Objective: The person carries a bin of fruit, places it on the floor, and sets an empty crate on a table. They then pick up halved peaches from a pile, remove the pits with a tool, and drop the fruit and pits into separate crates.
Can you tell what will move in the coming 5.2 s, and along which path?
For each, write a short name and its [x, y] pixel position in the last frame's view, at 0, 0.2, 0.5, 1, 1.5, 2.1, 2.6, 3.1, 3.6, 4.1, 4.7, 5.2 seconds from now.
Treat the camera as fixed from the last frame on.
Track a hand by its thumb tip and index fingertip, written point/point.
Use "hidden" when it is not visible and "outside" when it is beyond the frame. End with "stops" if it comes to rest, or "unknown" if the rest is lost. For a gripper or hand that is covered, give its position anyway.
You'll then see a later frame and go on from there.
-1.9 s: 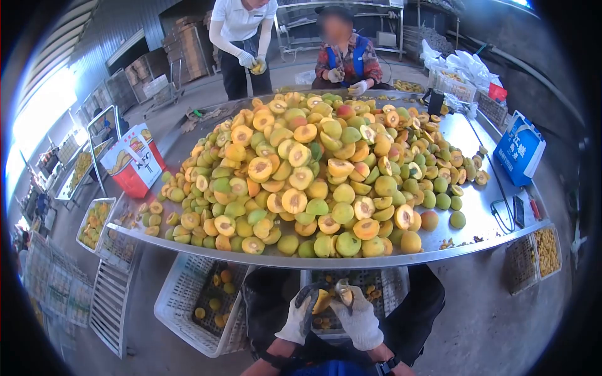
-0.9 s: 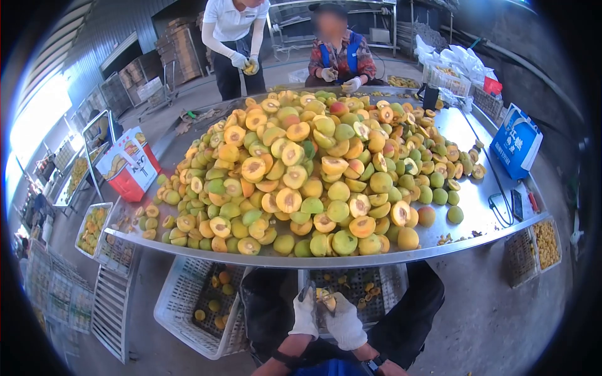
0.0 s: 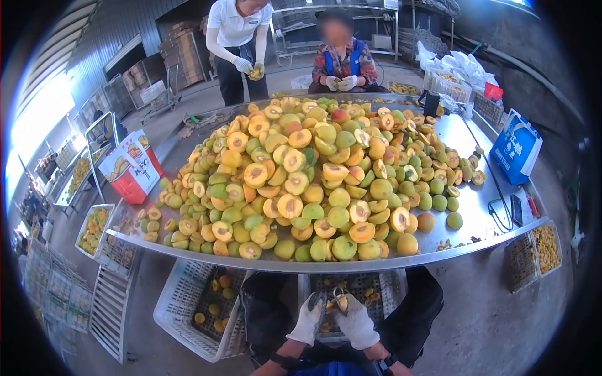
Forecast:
metal pitting tool: [340, 298] [342, 300] [351, 298] [354, 296] [356, 300] [329, 305] [325, 310] [326, 315] [324, 313] stops
left hand: [324, 301]/[324, 294] [326, 303]/[326, 296] [325, 304]/[329, 299] [330, 304]/[330, 296] [341, 302]/[330, 287] [316, 295]/[319, 290] [304, 291]/[318, 293] [315, 290]/[322, 296] [317, 290]/[322, 293] [315, 291]/[319, 289] [326, 300]/[326, 289] [327, 298]/[326, 288]
right hand: [335, 312]/[338, 303] [331, 314]/[336, 307] [336, 311]/[339, 306] [341, 310]/[343, 306] [350, 311]/[352, 305] [325, 316]/[330, 313] [322, 319]/[327, 315] [321, 322]/[328, 318] [318, 320]/[319, 317] [321, 317]/[315, 321] [320, 317]/[317, 326] [321, 327]/[316, 330]

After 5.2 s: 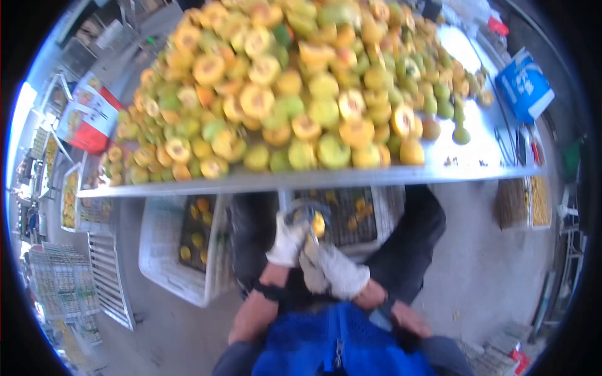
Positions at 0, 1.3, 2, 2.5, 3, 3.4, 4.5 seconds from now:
metal pitting tool: [313, 237] [320, 244] [320, 241] [333, 220] [337, 228] [336, 228] [309, 226]
yellow peach half: [317, 224] [321, 225] [325, 228] [272, 225] hidden hidden hidden
yellow-green peach half: [257, 157] [257, 157] [257, 157] [257, 157] [257, 157] [261, 153] [301, 209]
left hand: [315, 221]/[313, 207] [314, 221]/[314, 209] [310, 216]/[324, 212] [232, 212]/[263, 204] [247, 175]/[248, 147] [255, 164]/[261, 132] [289, 203]/[296, 196]
right hand: [310, 262]/[305, 264] [312, 256]/[311, 265] [320, 251]/[317, 270] [343, 229]/[336, 245] [333, 237]/[331, 237] [335, 237]/[333, 238] [305, 238]/[312, 235]

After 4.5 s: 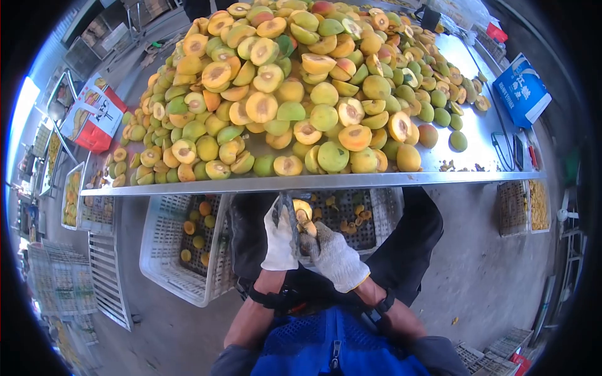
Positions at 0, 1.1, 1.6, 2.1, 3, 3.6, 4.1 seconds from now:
metal pitting tool: [309, 227] [311, 228] [311, 231] [324, 218] [311, 230] [320, 225] [308, 237]
yellow-green peach half: [301, 211] [309, 209] [308, 215] [293, 214] [288, 218] [296, 220] [303, 221]
left hand: [290, 204]/[297, 198] [301, 209]/[303, 194] [303, 205]/[304, 195] [299, 215]/[291, 198] [269, 208]/[285, 197] [289, 216]/[291, 206] [288, 217]/[298, 209]
right hand: [304, 237]/[312, 235] [305, 238]/[300, 244] [304, 240]/[301, 243] [317, 236]/[315, 234] [308, 242]/[308, 244] [316, 236]/[308, 247] [302, 244]/[303, 248]

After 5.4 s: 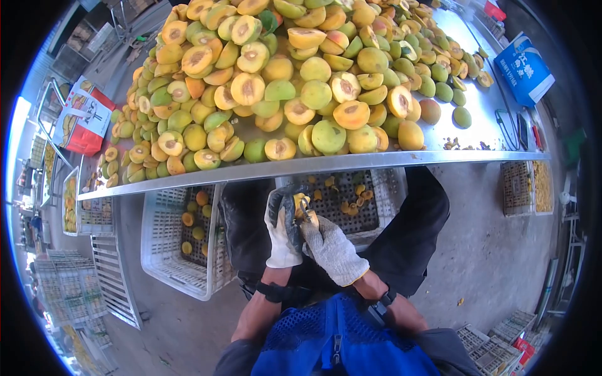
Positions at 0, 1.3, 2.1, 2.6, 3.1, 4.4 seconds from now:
metal pitting tool: [309, 214] [307, 220] [310, 226] [337, 206] [329, 215] [303, 214]
yellow-green peach half: [300, 204] [305, 205] [314, 211] hidden hidden hidden
left hand: [287, 200]/[294, 191] [291, 195]/[297, 189] [298, 197]/[312, 194] [195, 210]/[178, 187] [232, 164]/[245, 135] [275, 197]/[290, 192]
right hand: [306, 224]/[303, 228] [303, 228]/[302, 231] [308, 240]/[307, 255] [334, 214]/[330, 230] [325, 223]/[323, 232] [299, 232]/[309, 225]

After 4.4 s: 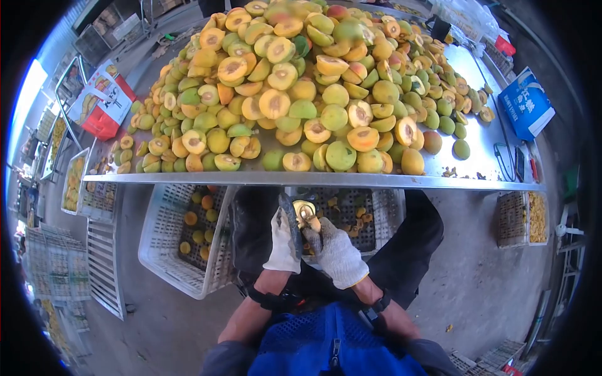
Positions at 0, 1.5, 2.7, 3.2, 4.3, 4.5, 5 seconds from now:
metal pitting tool: [311, 221] [318, 235] [325, 233] [346, 222] [343, 227] [355, 221] [332, 235]
pale yellow peach half: [303, 211] [319, 222] [321, 216] hidden hidden hidden hidden
green peach half: [274, 160] [274, 160] [274, 160] [274, 160] [295, 211] [308, 214] [317, 220]
left hand: [288, 204]/[301, 201] [323, 213]/[323, 202] [296, 199]/[315, 201] [214, 201]/[206, 183] [292, 207]/[295, 189] [307, 214]/[304, 200] [300, 206]/[314, 207]
right hand: [306, 237]/[316, 232] [312, 246]/[309, 261] [321, 242]/[321, 253] [342, 233]/[338, 242] [341, 236]/[337, 246] [349, 233]/[346, 239] [336, 240]/[337, 237]

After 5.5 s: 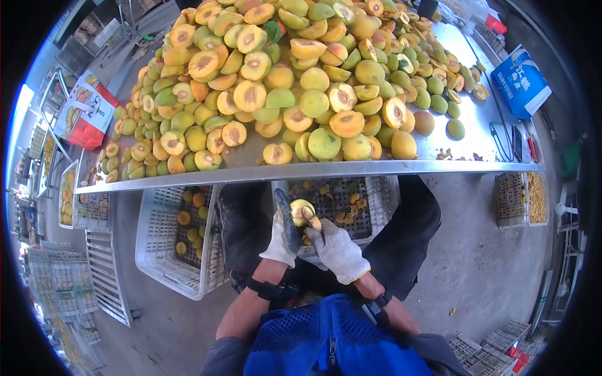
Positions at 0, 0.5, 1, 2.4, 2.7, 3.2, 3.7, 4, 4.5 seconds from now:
metal pitting tool: [312, 220] [311, 223] [314, 227] [331, 191] [317, 198] [306, 207] [308, 212] [309, 214] [310, 223]
green peach half: [302, 211] [305, 209] [314, 216] hidden hidden hidden hidden hidden hidden
yellow-fleshed peach half: [277, 154] [277, 154] [277, 154] [292, 174] [291, 196] [298, 196] [303, 202] [307, 202] [307, 212]
left hand: [296, 205]/[301, 200] [297, 206]/[296, 197] [311, 204]/[318, 203] [295, 179]/[288, 149] [265, 186]/[290, 176] [281, 196]/[284, 180] [292, 196]/[289, 179] [299, 199]/[294, 179] [302, 206]/[298, 188]
right hand: [310, 231]/[318, 232] [306, 230]/[305, 239] [314, 235]/[313, 256] [324, 204]/[317, 204] [307, 211]/[309, 202] [304, 222]/[307, 215] [304, 222]/[302, 220] [304, 226]/[301, 229] [306, 234]/[305, 250]

